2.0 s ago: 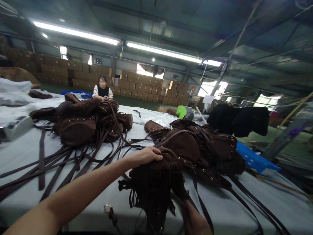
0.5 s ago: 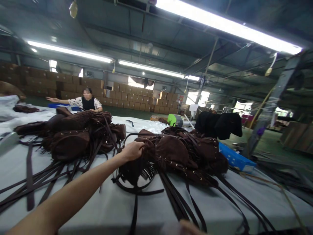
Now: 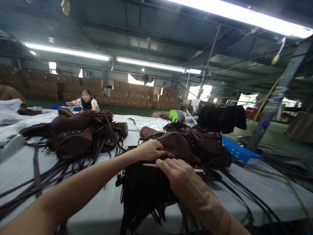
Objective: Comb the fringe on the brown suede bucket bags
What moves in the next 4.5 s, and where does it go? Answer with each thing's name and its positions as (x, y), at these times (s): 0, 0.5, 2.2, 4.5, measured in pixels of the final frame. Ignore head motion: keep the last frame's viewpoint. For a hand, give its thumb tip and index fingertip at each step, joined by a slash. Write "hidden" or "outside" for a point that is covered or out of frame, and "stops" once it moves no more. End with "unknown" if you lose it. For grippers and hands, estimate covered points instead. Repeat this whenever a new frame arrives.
brown suede fringed bucket bag: (148, 186) (153, 178) (144, 187) (139, 179)
pale lilac plastic comb: (161, 166) (144, 207) (154, 189) hidden
left hand: (164, 153)/(158, 157) (162, 147)/(154, 151) (125, 172)/(123, 180) (127, 172)/(128, 172)
right hand: (168, 169)/(156, 165) (154, 210)/(148, 211) (159, 187)/(157, 186) unknown

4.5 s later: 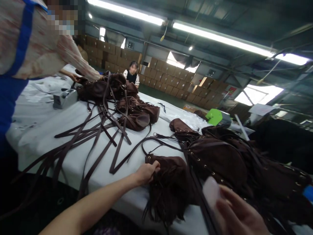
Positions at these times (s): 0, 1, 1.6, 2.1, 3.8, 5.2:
brown suede fringed bucket bag: (169, 183) (167, 193) (169, 195) (168, 187) (172, 183) (169, 195)
pale lilac plastic comb: hidden (187, 210) (189, 211) hidden hidden (160, 200)
left hand: (158, 169)/(158, 170) (142, 157)/(137, 160) (152, 188)/(153, 187) (151, 183)/(154, 188) (160, 158)/(161, 159) (153, 216)/(152, 188)

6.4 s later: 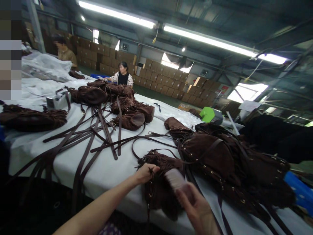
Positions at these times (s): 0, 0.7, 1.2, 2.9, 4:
brown suede fringed bucket bag: (161, 181) (161, 176) (164, 178) (166, 178) (176, 187)
pale lilac plastic comb: (178, 183) (179, 187) (158, 185) (213, 226) (199, 211)
left hand: (155, 158)/(150, 162) (158, 196)/(157, 188) (160, 194)/(161, 200) (160, 187)/(160, 189) (156, 183)/(154, 185)
right hand: (173, 197)/(175, 192) (181, 190)/(180, 188) (165, 201)/(160, 181) (206, 226)/(210, 217) (190, 213)/(197, 208)

